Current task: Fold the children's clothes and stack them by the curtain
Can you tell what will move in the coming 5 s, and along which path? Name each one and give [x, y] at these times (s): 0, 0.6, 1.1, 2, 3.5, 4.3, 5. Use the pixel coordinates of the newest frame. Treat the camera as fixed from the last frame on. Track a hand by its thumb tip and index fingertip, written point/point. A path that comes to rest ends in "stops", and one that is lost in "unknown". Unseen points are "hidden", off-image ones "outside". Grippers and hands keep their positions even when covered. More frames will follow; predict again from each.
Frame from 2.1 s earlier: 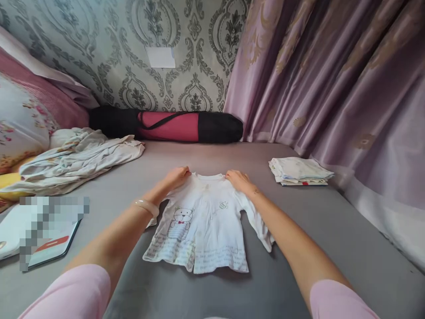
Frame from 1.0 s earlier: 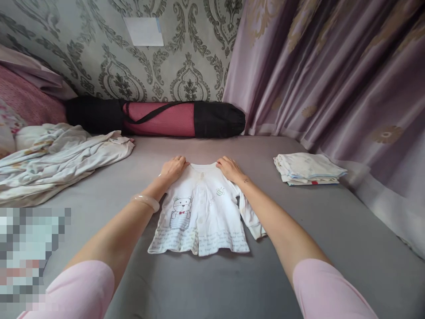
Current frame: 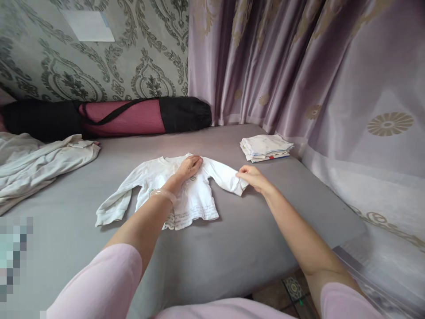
white baby shirt with bear print: [178, 189] [179, 190] [179, 191] [189, 189] [182, 185] [183, 186] [178, 188]
left hand: [201, 161]/[204, 164] [206, 166]/[207, 159] [210, 169]/[207, 159] [201, 164]/[199, 151] [66, 191]/[71, 187] [75, 175]/[75, 178] [69, 182]/[53, 189]
right hand: [236, 176]/[240, 177] [245, 163]/[240, 162] [245, 164]/[240, 167] [229, 168]/[231, 162] [141, 170]/[148, 160] [133, 175]/[146, 162] [145, 159]/[150, 154]

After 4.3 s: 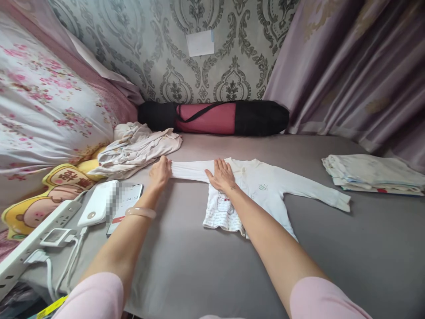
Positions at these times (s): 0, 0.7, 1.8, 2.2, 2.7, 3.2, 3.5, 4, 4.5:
white baby shirt with bear print: [247, 192] [238, 192] [246, 197] [249, 200] [248, 200] stops
left hand: [171, 160]/[169, 162] [167, 165]/[157, 167] [214, 221]/[207, 208] [206, 222]/[210, 211] [202, 228]/[203, 219] [244, 236]/[241, 231] [247, 227]/[242, 234] [255, 247]/[252, 246] [206, 213]/[200, 213]
right hand: [207, 169]/[216, 160] [222, 159]/[224, 154] [291, 238]/[284, 221] [312, 242]/[296, 234] [310, 245]/[306, 248] [259, 233]/[255, 236] [264, 215]/[260, 217] [255, 229]/[245, 227] [237, 201]/[230, 203]

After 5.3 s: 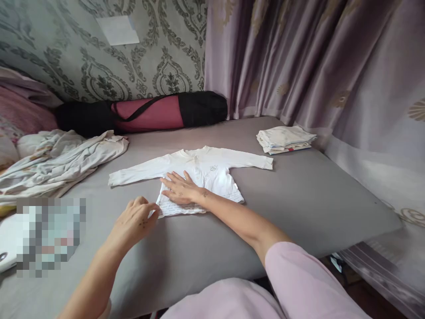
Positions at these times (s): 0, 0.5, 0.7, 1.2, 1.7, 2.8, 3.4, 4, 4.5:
left hand: [161, 212]/[161, 211] [221, 168]/[225, 170] [229, 165]/[234, 166] [229, 167]/[233, 164] [228, 168]/[232, 163] [211, 195]/[204, 181] [214, 200]/[211, 184] [216, 203]/[213, 186] [203, 192]/[199, 182]
right hand: [160, 193]/[160, 179] [238, 188]/[240, 195] [235, 191]/[240, 202] [238, 204]/[243, 214] [236, 195]/[245, 196] [202, 165]/[205, 157] [209, 146]/[208, 147] [211, 144]/[208, 146] [200, 151]/[204, 147]

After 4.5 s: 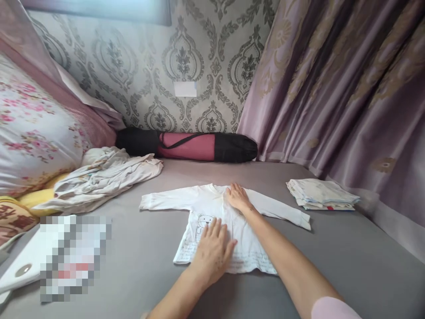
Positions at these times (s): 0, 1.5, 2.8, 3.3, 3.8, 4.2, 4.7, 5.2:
left hand: [231, 242]/[225, 225] [219, 232]/[208, 218] [232, 257]/[231, 235] [223, 256]/[217, 232] [178, 240]/[172, 245] [182, 245]/[173, 257] [180, 239]/[171, 250] [198, 219]/[192, 222]
right hand: [226, 188]/[229, 185] [215, 179]/[211, 175] [239, 243]/[238, 223] [236, 243]/[234, 223] [208, 241]/[209, 222] [184, 218]/[189, 202] [179, 220]/[184, 204] [286, 202]/[279, 200]

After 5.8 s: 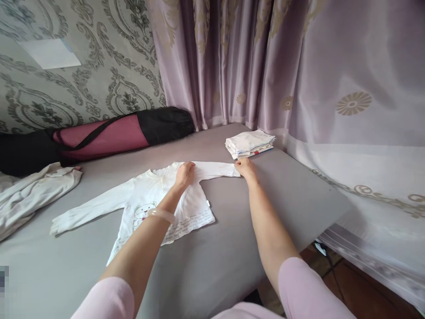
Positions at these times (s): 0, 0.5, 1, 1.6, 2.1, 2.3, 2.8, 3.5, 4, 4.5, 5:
left hand: [192, 167]/[195, 166] [198, 170]/[199, 165] [205, 171]/[198, 164] [209, 174]/[199, 164] [217, 167]/[220, 167] [223, 168]/[227, 169] [224, 170]/[227, 167] [230, 176]/[229, 166] [211, 159]/[213, 154] [198, 173]/[195, 165] [200, 175]/[197, 165]
right hand: [236, 165]/[234, 166] [232, 157]/[233, 159] [234, 157]/[232, 155] [234, 163]/[234, 161] [231, 172]/[228, 172] [231, 176]/[227, 173] [235, 175]/[229, 174] [235, 163]/[241, 164] [234, 161]/[238, 162] [230, 155]/[231, 154] [190, 143]/[190, 144]

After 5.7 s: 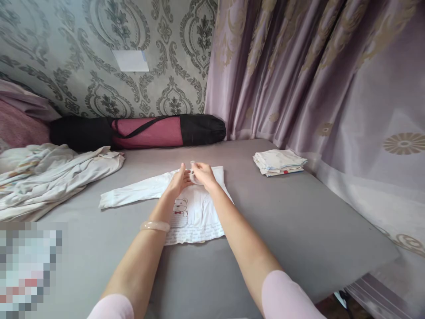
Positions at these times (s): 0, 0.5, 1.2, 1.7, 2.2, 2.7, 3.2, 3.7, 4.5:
left hand: [185, 162]/[192, 172] [190, 173]/[187, 174] [187, 177]/[189, 177] [181, 181]/[187, 175] [193, 176]/[196, 169] [197, 180]/[197, 175] [198, 181]/[193, 173] [173, 179]/[170, 170] [111, 185]/[111, 188]
right hand: [194, 165]/[192, 169] [194, 180]/[196, 173] [204, 176]/[213, 170] [211, 178]/[219, 170] [201, 174]/[205, 167] [204, 178]/[210, 169] [217, 178]/[220, 170] [218, 176]/[221, 169] [162, 181]/[169, 173]

